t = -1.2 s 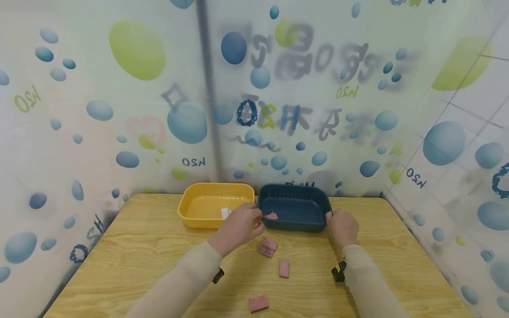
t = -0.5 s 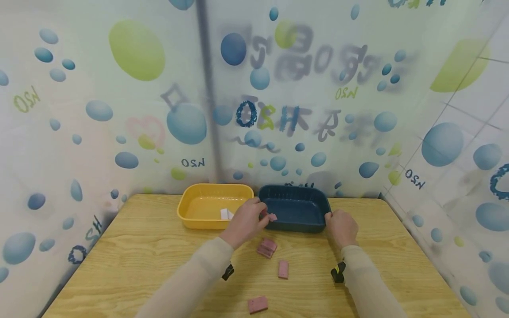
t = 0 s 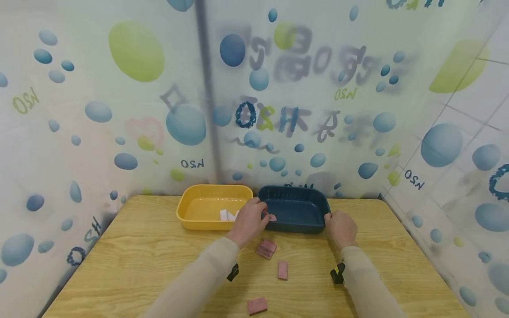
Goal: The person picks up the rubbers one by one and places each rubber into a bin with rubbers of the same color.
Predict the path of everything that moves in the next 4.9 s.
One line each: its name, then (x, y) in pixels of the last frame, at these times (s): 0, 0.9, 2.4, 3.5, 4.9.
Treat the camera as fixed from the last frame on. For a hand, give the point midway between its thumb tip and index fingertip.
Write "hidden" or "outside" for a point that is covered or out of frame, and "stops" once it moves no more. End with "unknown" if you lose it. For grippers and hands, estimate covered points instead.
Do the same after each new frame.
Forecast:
left hand: (265, 215) (263, 215) (264, 216) (262, 238) (260, 244)

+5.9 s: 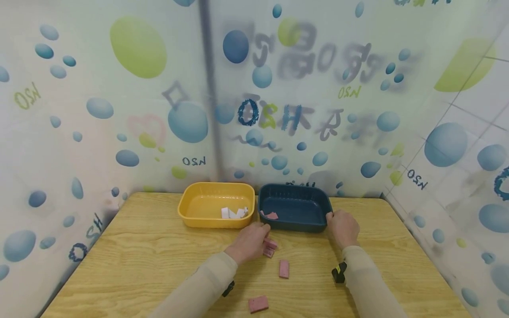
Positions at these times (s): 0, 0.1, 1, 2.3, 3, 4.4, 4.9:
pink rubber: (271, 243) (271, 242) (275, 232) (277, 218) (278, 216) hidden hidden
left hand: (262, 241) (261, 241) (269, 232) (271, 219) (271, 217) (271, 221) (271, 223)

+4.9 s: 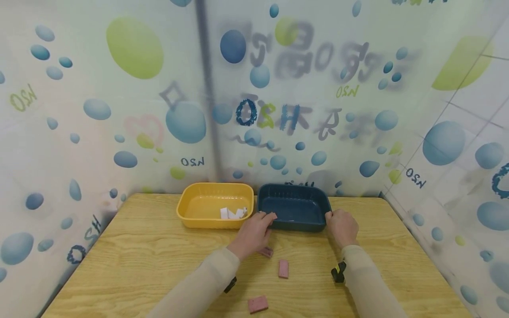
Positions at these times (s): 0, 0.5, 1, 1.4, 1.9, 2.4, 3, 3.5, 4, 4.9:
pink rubber: (266, 252) (266, 252) (266, 252) (267, 252) (268, 252) (268, 251) (270, 246) (273, 240) (276, 230) (278, 221)
left hand: (270, 223) (264, 233) (263, 242) (263, 248) (262, 251) (259, 252) (260, 247) (267, 241) (270, 231) (272, 223)

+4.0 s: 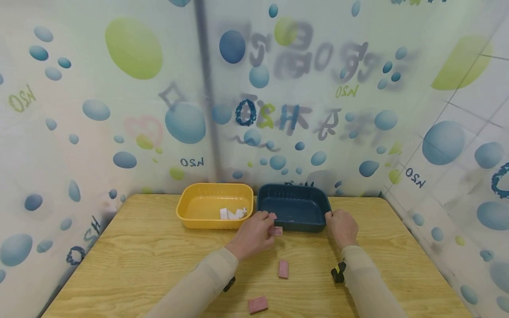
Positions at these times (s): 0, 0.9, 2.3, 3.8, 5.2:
pink rubber: (276, 231) (278, 221) (282, 216) hidden hidden
left hand: (270, 231) (271, 223) (275, 217) (280, 232) (283, 256)

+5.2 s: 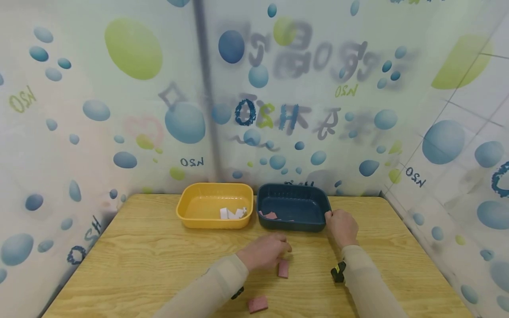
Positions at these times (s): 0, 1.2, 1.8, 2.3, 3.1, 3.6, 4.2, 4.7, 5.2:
pink rubber: (283, 269) (283, 269) (283, 268) (285, 265) (287, 260) (287, 254) (287, 246) (287, 240) (287, 234)
left hand: (283, 255) (280, 262) (275, 262) (276, 261) (275, 257) (278, 251) (281, 246) (281, 239) (281, 236)

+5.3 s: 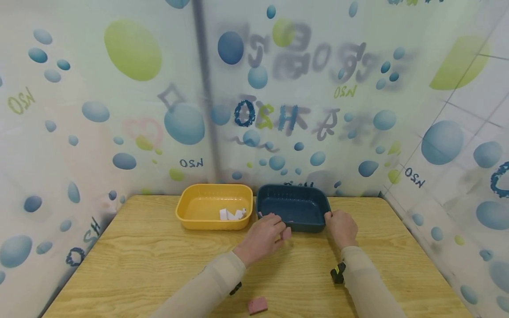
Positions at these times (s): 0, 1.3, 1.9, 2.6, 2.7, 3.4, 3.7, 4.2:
pink rubber: (286, 233) (283, 225) (282, 220) hidden hidden hidden hidden hidden
left hand: (281, 236) (278, 228) (278, 224) (278, 218) stops

